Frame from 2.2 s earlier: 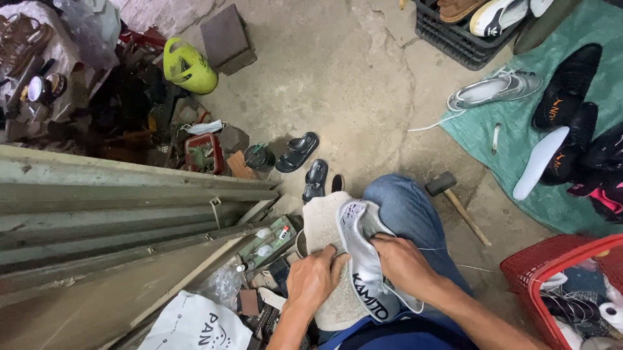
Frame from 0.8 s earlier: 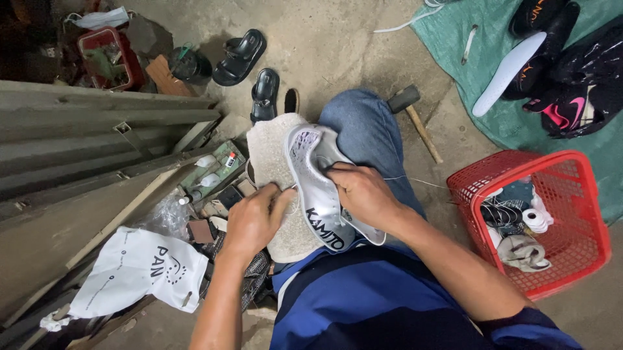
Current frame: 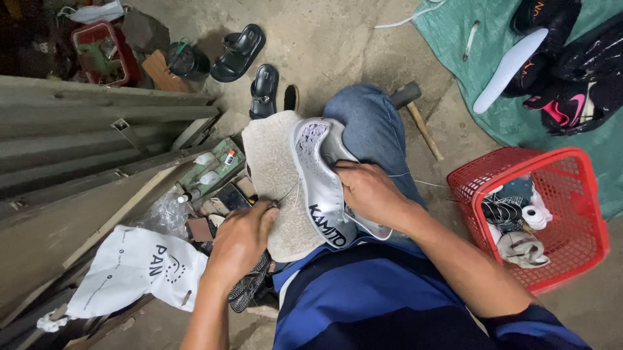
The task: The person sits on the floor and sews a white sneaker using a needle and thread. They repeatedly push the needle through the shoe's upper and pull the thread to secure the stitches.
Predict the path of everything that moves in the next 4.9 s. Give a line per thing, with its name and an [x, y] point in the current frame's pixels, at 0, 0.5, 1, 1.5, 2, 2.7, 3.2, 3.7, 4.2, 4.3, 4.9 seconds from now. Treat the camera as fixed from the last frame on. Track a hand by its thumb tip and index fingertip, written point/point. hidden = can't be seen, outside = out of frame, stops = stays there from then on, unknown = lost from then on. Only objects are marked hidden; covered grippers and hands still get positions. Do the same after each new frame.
sewing awl needle: [275, 202] [289, 187] [286, 188] [286, 186] [273, 197] [292, 184] [286, 187] [273, 202] [270, 212] [269, 211] [290, 184]
left hand: [276, 213]/[276, 209] [303, 192]/[283, 198] [299, 187]/[275, 202] [296, 191]/[280, 205] [265, 212]/[259, 212] [303, 188]/[287, 195] [300, 190]/[276, 205] [273, 213]/[263, 215] [270, 217]/[270, 237] [269, 216]/[266, 224] [303, 189]/[286, 198]
right hand: [341, 179]/[336, 186] [340, 178]/[335, 190] [338, 176]/[323, 181] [339, 179]/[328, 186] [343, 182]/[331, 187] [341, 183]/[327, 185] [338, 181]/[329, 187] [338, 183]/[336, 189] stops

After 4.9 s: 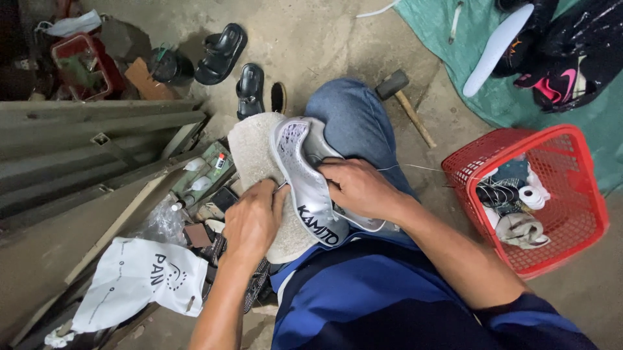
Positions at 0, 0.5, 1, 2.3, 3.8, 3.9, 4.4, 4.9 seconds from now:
white KAMITO sneaker: [308, 181] [305, 183] [305, 182] [302, 179] [332, 177] [328, 176] [301, 177] [309, 175]
sewing awl needle: [279, 187] [273, 191] [235, 224] [262, 216] [198, 266] [198, 265] [244, 210] [272, 213]
white sewing thread: [395, 166] [394, 167] [390, 172] [373, 164] [372, 152] [380, 140] [347, 142] [353, 156]
left hand: [292, 191]/[277, 201] [283, 192]/[258, 209] [264, 229]/[230, 217] [277, 214]/[268, 235] [205, 261]/[199, 283] [206, 256]/[198, 280] [257, 206]/[243, 182] [277, 196]/[284, 190]
right hand: [327, 183]/[326, 189] [327, 181]/[309, 177] [324, 181]/[325, 186] [283, 163]/[306, 158] [402, 143]/[394, 140] [454, 114]/[442, 112] [329, 169]/[307, 156] [336, 190]/[346, 200]

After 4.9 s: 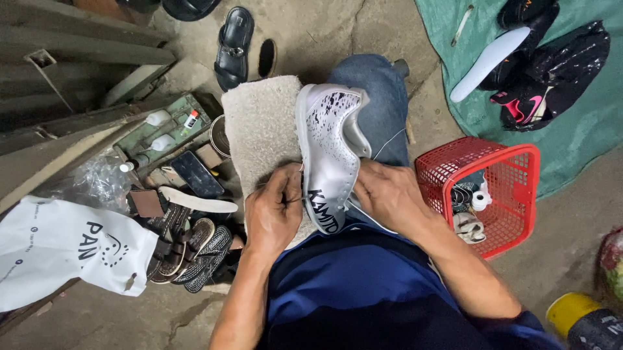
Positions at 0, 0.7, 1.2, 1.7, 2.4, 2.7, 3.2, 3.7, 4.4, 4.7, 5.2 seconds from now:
white KAMITO sneaker: [330, 157] [329, 158] [329, 156] [326, 157] [323, 161] [329, 176] [364, 203] [344, 194] [323, 166] [342, 149] [322, 142]
sewing awl needle: [286, 196] hidden hidden [261, 201] [259, 207] [268, 205] [282, 203] [294, 200] [290, 198] [298, 173] [265, 149]
white sewing thread: [389, 142] [389, 142] [389, 142] [404, 163] [405, 170] [421, 193] [429, 215] [411, 212] [394, 173] [416, 158] [390, 103]
left hand: [295, 177]/[303, 171] [304, 180]/[306, 172] [305, 178]/[308, 164] [277, 187]/[256, 174] [268, 205]/[261, 195] [262, 245]/[257, 233] [284, 258]/[281, 244] [292, 216]/[292, 206] [289, 205]/[292, 198] [297, 181]/[299, 178] [269, 154]/[269, 161]
right hand: [354, 178]/[362, 190] [377, 146]/[364, 139] [351, 191]/[347, 201] [331, 191]/[328, 168] [322, 193]/[318, 182] [327, 210]/[328, 204] [355, 229]/[366, 238] [336, 215]/[338, 202] [323, 174]/[325, 153] [346, 158]/[349, 149] [440, 66]/[437, 64]

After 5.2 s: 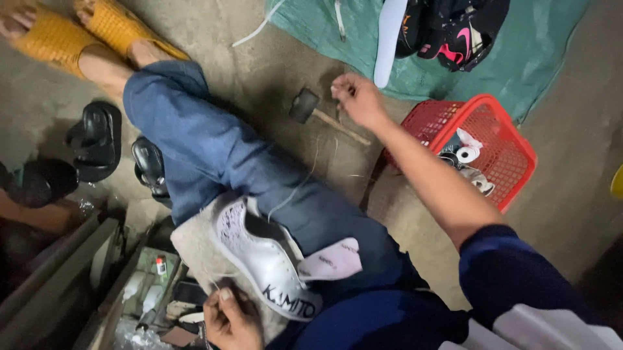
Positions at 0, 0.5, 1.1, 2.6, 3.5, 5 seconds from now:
white KAMITO sneaker: [261, 261] [261, 261] [261, 261] [261, 261] [271, 236] [271, 248]
sewing awl needle: [218, 290] [219, 289] [211, 285] [217, 277] [221, 326] [250, 289]
white sewing thread: [297, 190] [295, 203] hidden [282, 202] [280, 211] [280, 211]
small white-handled knife: [340, 19] [341, 18] [219, 247] [325, 104] hidden hidden
left hand: [223, 295]/[229, 295] [221, 288]/[225, 286] [219, 310]/[219, 295] [224, 300]/[221, 288] [225, 349]/[220, 331] [245, 329]/[246, 298]
right hand: [338, 89]/[334, 87] [343, 35]/[348, 32] [256, 245]/[251, 239] [332, 101]/[329, 106] [269, 273]/[270, 259] [273, 285]/[273, 284]

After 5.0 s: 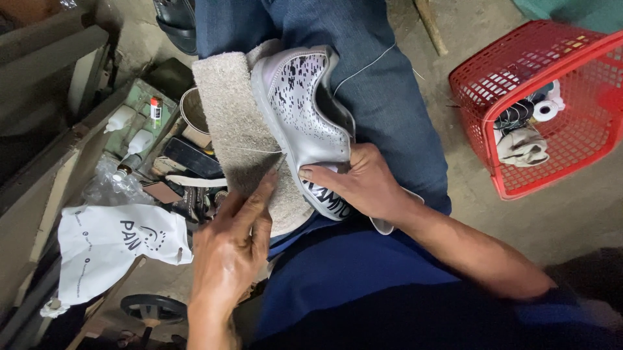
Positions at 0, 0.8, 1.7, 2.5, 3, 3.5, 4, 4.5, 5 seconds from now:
white KAMITO sneaker: [310, 131] [303, 136] [302, 135] [302, 129] [301, 161] [309, 146] [309, 149] [304, 145] [305, 144]
sewing awl needle: [275, 168] [274, 161] [279, 150] [280, 144] [269, 169] [278, 158] [275, 159] [274, 156] [276, 148]
white sewing thread: [366, 67] [366, 67] [366, 67] [366, 67] [366, 67] [386, 66] [375, 156] [404, 112] [405, 117]
left hand: [258, 210]/[269, 177] [255, 206]/[271, 165] [266, 187]/[282, 159] [277, 179]/[290, 150] [260, 181]/[268, 169] [269, 172]/[279, 159] [274, 172]/[281, 164] [277, 167]/[282, 158] [277, 161]/[278, 159]
right hand: [304, 174]/[304, 173] [298, 174]/[291, 162] [305, 165]/[300, 161] [306, 158]/[304, 161] [337, 190]/[316, 162] [334, 126]/[320, 119] [403, 141]/[388, 133] [327, 135]/[319, 113] [322, 154]/[305, 136]

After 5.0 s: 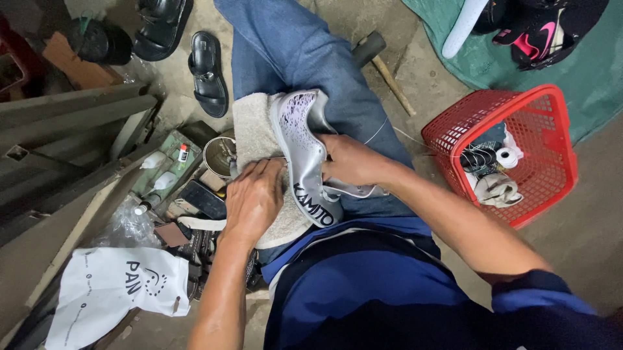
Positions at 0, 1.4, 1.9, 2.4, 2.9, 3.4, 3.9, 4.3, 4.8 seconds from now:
sewing awl needle: [282, 162] [282, 160] [277, 161] [251, 182] [275, 185] [253, 195] [261, 206] [267, 222] [261, 183]
white sewing thread: [378, 132] [376, 127] [376, 127] [376, 123] [373, 141] [388, 95] [362, 102] [360, 106] [365, 121]
left hand: [283, 171]/[283, 173] [287, 166]/[273, 176] [284, 164]/[267, 178] [270, 192]/[241, 202] [302, 193]/[263, 180] [278, 201]/[261, 193] [282, 196]/[275, 211] [280, 203]/[273, 230] [263, 168]/[256, 147]
right hand: [318, 164]/[305, 153] [335, 155]/[313, 115] [328, 157]/[280, 150] [326, 160]/[282, 150] [336, 166]/[338, 168] [333, 148]/[338, 106] [284, 147]/[309, 118] [287, 148]/[306, 116] [343, 157]/[331, 147]

